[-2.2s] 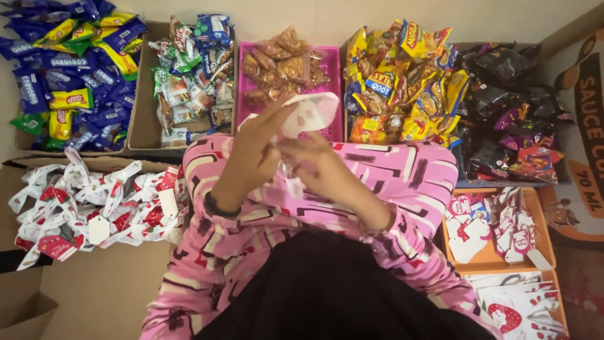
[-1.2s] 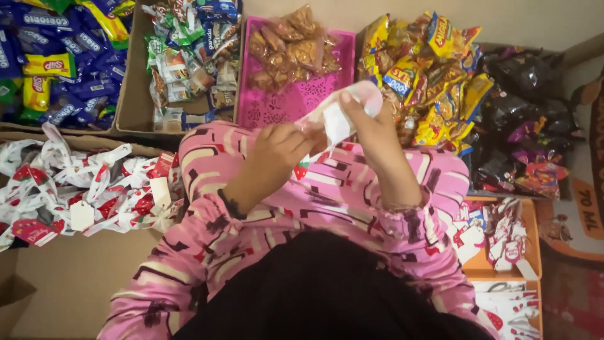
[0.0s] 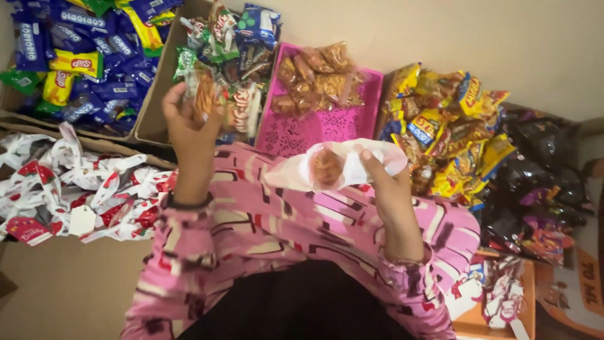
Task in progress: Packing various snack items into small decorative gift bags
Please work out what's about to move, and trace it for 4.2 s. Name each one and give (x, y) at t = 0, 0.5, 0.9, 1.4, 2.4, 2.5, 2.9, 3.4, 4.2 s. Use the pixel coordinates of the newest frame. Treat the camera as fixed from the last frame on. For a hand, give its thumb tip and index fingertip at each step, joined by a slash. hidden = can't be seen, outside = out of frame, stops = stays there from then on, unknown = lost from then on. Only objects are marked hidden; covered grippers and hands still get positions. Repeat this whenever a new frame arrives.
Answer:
white strawberry-print gift bag: (338, 165) (373, 196) (351, 202) (369, 215) (346, 204) (344, 208) (344, 180) (362, 154) (347, 180)
white, green and brown snack packet: (222, 102) (321, 207) (321, 208) (321, 209) (330, 205) (323, 208) (332, 180) (343, 154) (339, 181)
left hand: (219, 109)/(185, 87) (328, 221)/(313, 191) (316, 212)/(311, 180) (330, 221)/(318, 204) (333, 236)/(335, 216) (328, 237)/(328, 218) (213, 164)/(206, 148) (145, 80)/(143, 71) (206, 167)/(203, 152)
right hand: (364, 153)/(375, 145) (380, 192)/(377, 191) (323, 253)/(318, 247) (358, 243)/(353, 254) (375, 191)/(377, 180) (373, 187)/(376, 177) (392, 166)/(393, 158) (401, 148)/(403, 144) (392, 174)/(400, 166)

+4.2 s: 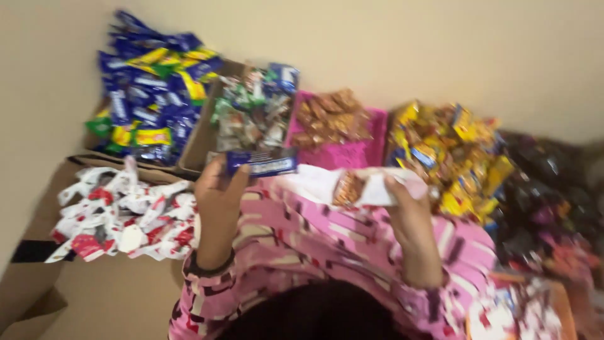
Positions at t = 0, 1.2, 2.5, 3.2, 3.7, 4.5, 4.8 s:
white strawberry-print gift bag: (354, 187) (402, 213) (577, 319) (523, 263) (522, 270) (524, 283) (525, 281)
white, green and brown snack packet: (347, 188) (391, 203) hidden (523, 262) (524, 267) (527, 278) (526, 278)
blue and white gift tag: (498, 284) (498, 284) (498, 284) (498, 284) (498, 284) outside outside
left hand: (244, 167)/(242, 156) (402, 227)/(399, 216) (524, 322)/(537, 290) (511, 277)/(519, 259) (514, 281)/(519, 263) (515, 293)/(514, 274) (513, 296)/(514, 273)
right hand: (391, 178)/(398, 173) (433, 210)/(427, 200) outside outside outside outside outside

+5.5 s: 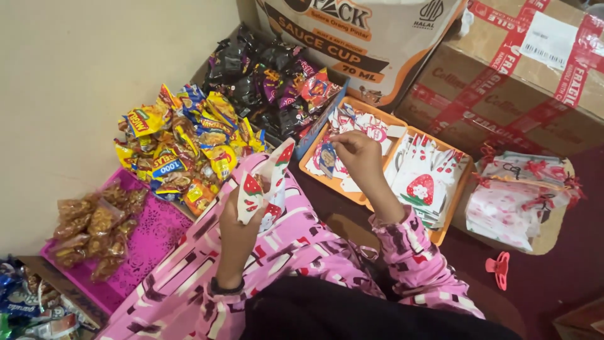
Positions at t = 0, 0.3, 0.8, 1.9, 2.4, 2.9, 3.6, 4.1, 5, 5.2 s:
white strawberry-print gift bag: (264, 189) (266, 188) (275, 191) (284, 193) (281, 202) (282, 208) (265, 217) (263, 217) (263, 237) (255, 230)
left hand: (269, 204)/(250, 184) (273, 206)/(255, 184) (277, 207)/(261, 183) (283, 210)/(267, 186) (293, 203)/(286, 186) (292, 216)/(286, 204) (259, 225)/(254, 214) (240, 213)/(249, 211) (249, 212)/(256, 206) (252, 216)/(255, 205)
right hand: (334, 145)/(332, 137) (335, 146)/(332, 135) (342, 142)/(345, 142) (320, 166)/(322, 164) (291, 190)/(287, 182) (289, 191)/(288, 184) (291, 191)/(295, 166) (281, 193)/(283, 186) (271, 216)/(254, 209) (268, 222)/(253, 221)

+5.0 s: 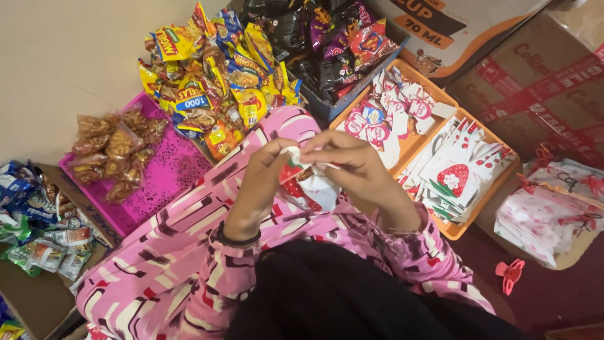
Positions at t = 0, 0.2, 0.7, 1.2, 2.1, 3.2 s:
white strawberry-print gift bag: (307, 184) (300, 174) (295, 157) (279, 145) outside outside
pink birthday gift tag with white back: hidden hidden hidden (285, 105) outside outside
left hand: (294, 154)/(303, 150) (298, 159)/(303, 149) (272, 138)/(281, 136) (256, 145)/(246, 133) outside outside
right hand: (321, 164)/(306, 152) (317, 169)/(302, 164) (317, 148)/(303, 144) (315, 133)/(305, 139) (275, 167)/(268, 157) (265, 162)/(269, 160)

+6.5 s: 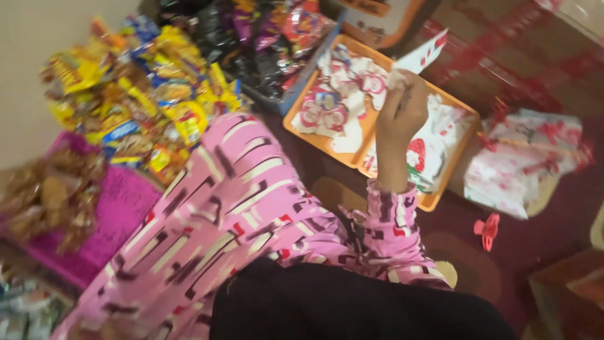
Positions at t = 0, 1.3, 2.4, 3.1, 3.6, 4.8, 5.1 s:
white strawberry-print gift bag: (418, 59) (129, 247) (83, 276) outside outside outside outside
clear pack of brown crackers: hidden (15, 218) (15, 218) (21, 205) (17, 230) hidden hidden
right hand: (397, 87)/(396, 83) (139, 244)/(120, 221) (110, 253)/(80, 255) (43, 207)/(39, 200) (38, 210)/(30, 190) outside (47, 339)/outside

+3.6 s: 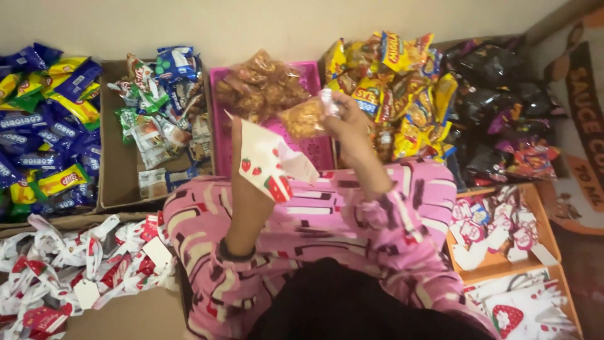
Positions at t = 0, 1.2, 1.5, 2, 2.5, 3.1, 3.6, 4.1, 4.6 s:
white strawberry-print gift bag: (269, 161) (344, 199) (335, 197) (312, 177) (291, 188) (311, 201) (316, 183) (295, 169) (286, 141)
clear pack of brown crackers: (305, 117) hidden hidden hidden (305, 204) hidden hidden hidden (281, 139)
left hand: (282, 169)/(238, 124) (337, 214)/(358, 167) (328, 223)/(357, 171) (320, 207)/(315, 152) (289, 184)/(300, 189) (317, 212)/(318, 167) (330, 267)/(325, 218) (268, 205)/(279, 187) (156, 130)/(142, 133)
right hand: (323, 118)/(331, 104) (342, 232)/(339, 209) (339, 227)/(334, 212) (334, 235)/(335, 235) (330, 280)/(323, 263) (327, 185)/(338, 142) (328, 164)/(326, 172) (308, 157)/(313, 158) (308, 129)/(302, 123)

